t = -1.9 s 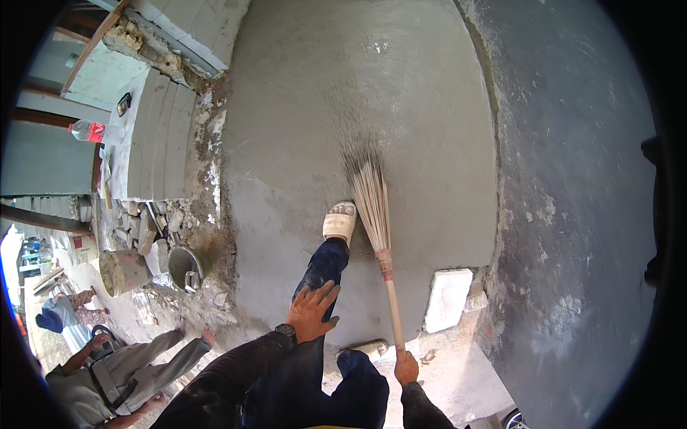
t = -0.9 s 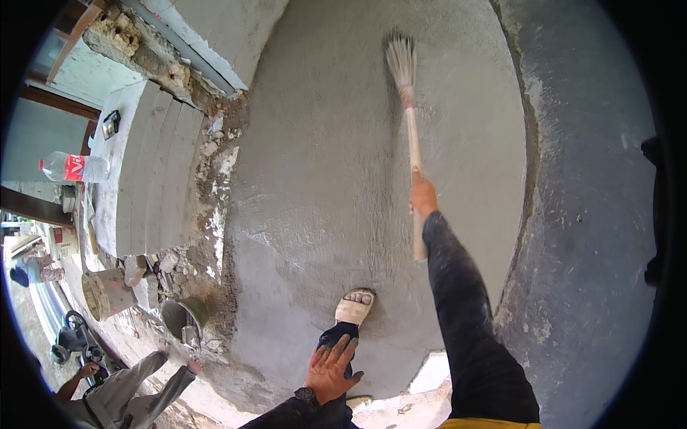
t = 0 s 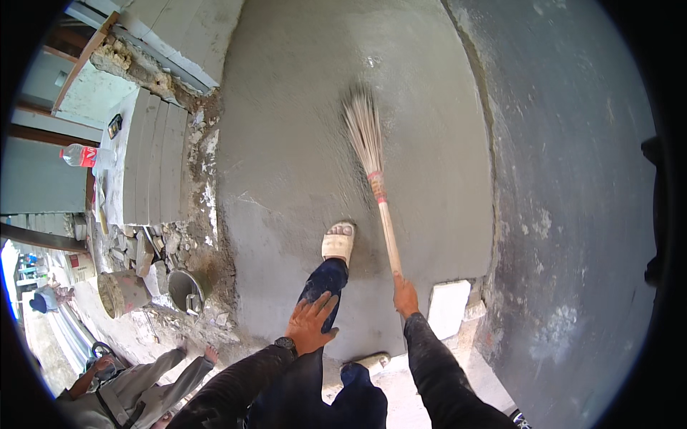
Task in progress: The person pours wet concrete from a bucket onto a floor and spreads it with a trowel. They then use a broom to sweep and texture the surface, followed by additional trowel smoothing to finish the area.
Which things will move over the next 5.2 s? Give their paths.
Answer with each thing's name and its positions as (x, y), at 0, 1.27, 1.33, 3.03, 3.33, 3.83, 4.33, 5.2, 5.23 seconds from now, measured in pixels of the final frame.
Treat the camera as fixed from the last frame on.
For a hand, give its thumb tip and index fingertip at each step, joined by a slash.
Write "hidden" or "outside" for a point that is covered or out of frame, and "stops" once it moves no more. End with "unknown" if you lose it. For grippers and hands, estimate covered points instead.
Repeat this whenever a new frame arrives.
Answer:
straw broom with wooden handle and red binding: (380, 196) (378, 24) (374, 49) outside (361, 59) (395, 222) (425, 340) (518, 204) (519, 179)
left hand: (335, 330)/(335, 297) (334, 292)/(325, 254) (333, 289)/(323, 251) (335, 296)/(331, 258) (331, 287)/(322, 251) (332, 324)/(332, 290) (331, 351)/(332, 320) (364, 330)/(357, 288) (368, 334)/(361, 292)
right hand: (397, 273)/(397, 287) (398, 78)/(401, 100) (394, 92)/(397, 115) (377, 55)/(381, 71) (378, 114)/(384, 127) (405, 303)/(409, 310) (417, 427)/outside (503, 330)/(503, 329) (506, 303)/(507, 300)

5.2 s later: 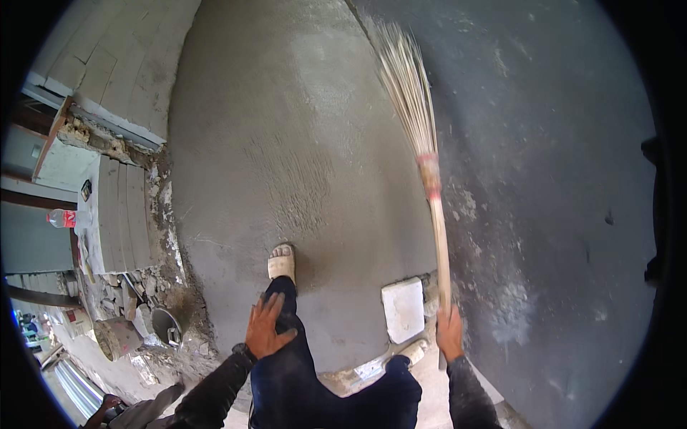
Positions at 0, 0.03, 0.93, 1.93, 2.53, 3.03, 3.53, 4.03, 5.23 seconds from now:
straw broom with wooden handle and red binding: (433, 191) (427, 167) (394, 105) (437, 296) (447, 380) (353, 1) (332, 64) (307, 88) (309, 116)
left hand: (292, 332)/(279, 295) (297, 335)/(283, 299) (282, 315)/(267, 281) (308, 351)/(306, 319) (313, 344)/(309, 313) (294, 321)/(279, 288) (272, 306)/(255, 272) (278, 305)/(263, 273) (283, 312)/(271, 279)
right hand: (442, 318)/(446, 317) (438, 291)/(443, 288) (420, 167)/(424, 185) (452, 358)/(451, 368) outside (379, 118)/(380, 126) (350, 114)/(358, 121) (332, 137)/(345, 141) (331, 176)/(342, 187)

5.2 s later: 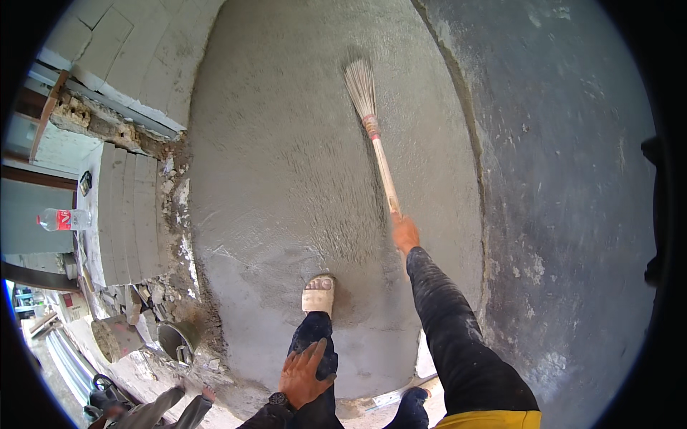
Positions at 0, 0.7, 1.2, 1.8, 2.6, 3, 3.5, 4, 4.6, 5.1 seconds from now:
straw broom with wooden handle and red binding: (374, 133) (440, 160) (436, 170) (391, 188) (446, 242) (397, 264) (431, 269) (451, 281) (514, 350) (466, 323)
left hand: (334, 376)/(323, 341) (337, 381)/(327, 346) (337, 387)/(330, 352) (332, 389)/(326, 357) (334, 394)/(334, 364) (332, 395)/(333, 367) (334, 396)/(338, 369) (333, 395)/(337, 370) outside (448, 412)/(443, 414)
right hand: (394, 212)/(401, 223) (450, 249)/(454, 256) (434, 267)/(436, 276) (398, 289)/(401, 295) (441, 333)/(437, 342) (401, 352)/(402, 358) (434, 350)/(432, 356) (448, 355)/(445, 360) (488, 417)/(490, 407) (452, 375)/(444, 382)

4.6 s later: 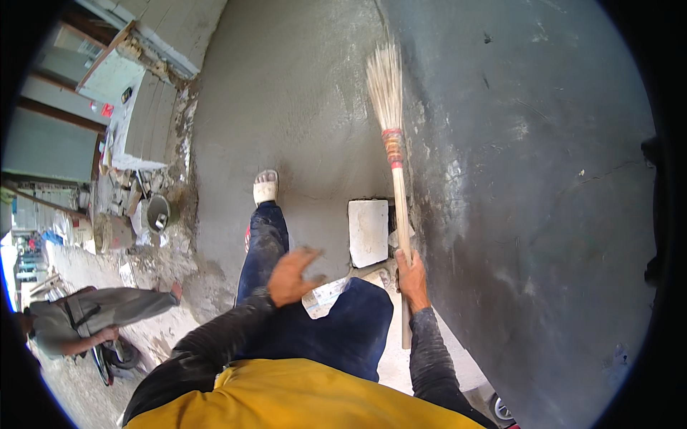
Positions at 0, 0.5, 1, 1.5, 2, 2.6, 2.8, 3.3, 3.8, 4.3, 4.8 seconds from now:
straw broom with wooden handle and red binding: (395, 159) (375, 176) (356, 245) (342, 287) (332, 285) (328, 219) (321, 233) (338, 247) (341, 195) (382, 228) (409, 281)
left hand: (321, 279)/(319, 251) (376, 294)/(372, 298) (340, 350)/(335, 354) (334, 390)/(330, 392) (336, 391)/(332, 391) (345, 323)/(342, 322) (342, 339)/(339, 339) (356, 353)/(354, 351) (366, 297)/(360, 297) (389, 354)/(382, 345) (290, 358)/(281, 346)
right hand: (395, 258)/(403, 257) (367, 230)/(364, 243) (339, 295)/(335, 307) (330, 336)/(326, 349) (322, 335)/(323, 345) (328, 262)/(329, 273) (320, 283)/(322, 293) (333, 301)/(334, 308) (343, 234)/(354, 242) (383, 288)/(383, 295) (414, 328)/(413, 340)

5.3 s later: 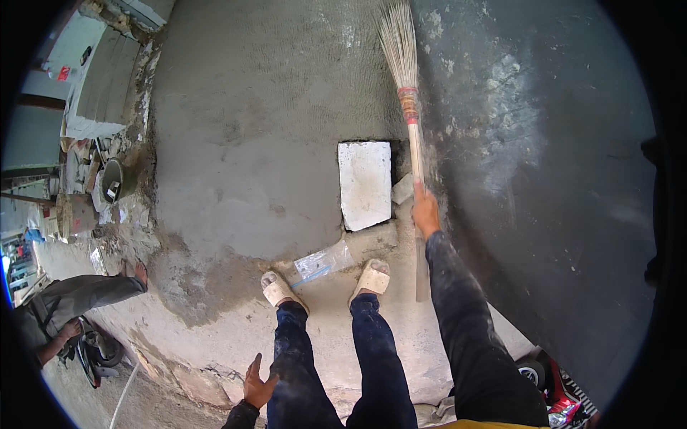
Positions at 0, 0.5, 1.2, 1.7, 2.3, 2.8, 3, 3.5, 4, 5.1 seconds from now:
straw broom with wooden handle and red binding: (411, 116) (379, 163) (374, 161) (350, 181) (342, 224) (333, 246) (358, 196) (386, 235) (374, 367) (108, 82)
left hand: (276, 379)/(257, 356) (276, 382)/(253, 361) (254, 384)/(233, 363) (270, 390)/(247, 367) (231, 374)/(211, 354) (218, 391)/(199, 371) (226, 391)/(208, 372) (221, 384)/(203, 364) (215, 392)/(200, 376) (119, 175)/(130, 173)
right hand: (415, 188)/(418, 193) (386, 226)/(389, 239) (375, 235)/(381, 239) (362, 236)/(372, 247) (352, 291)/(362, 297) (342, 309)/(349, 318) (360, 267)/(367, 277) (392, 305)/(386, 321) (388, 418)/(391, 425) (119, 116)/(125, 125)

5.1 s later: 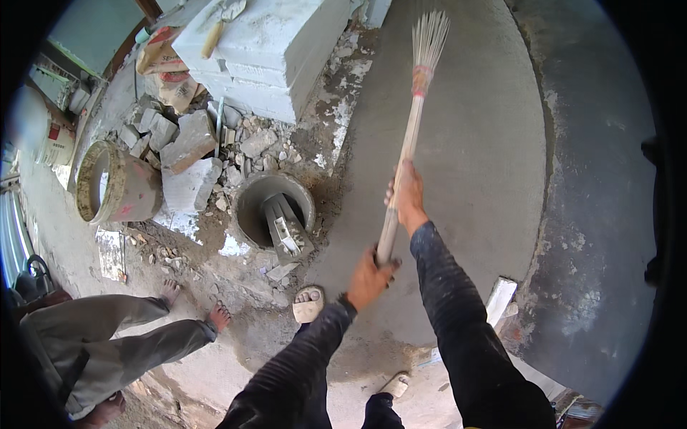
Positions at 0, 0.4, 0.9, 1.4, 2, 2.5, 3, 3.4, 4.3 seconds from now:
straw broom with wooden handle and red binding: (420, 90) (371, 109) (360, 182) (435, 98) (393, 176) (448, 150) (408, 213) (450, 202) (473, 218)
left hand: (400, 259)/(385, 249) (361, 230)/(353, 235) (352, 322)/(347, 325) (390, 258)/(378, 260) (373, 300)/(369, 309) (402, 311)/(391, 298) (307, 381)/(286, 346) (313, 385)/(304, 346) (318, 392)/(308, 349)
right hand: (410, 159)/(396, 170) (364, 157)/(357, 174) (352, 246)/(346, 260) (409, 183)/(393, 190) (381, 237)/(372, 253) (427, 224)/(414, 238) (393, 278)/(389, 288) (420, 280)/(422, 275) (442, 290)/(432, 294)

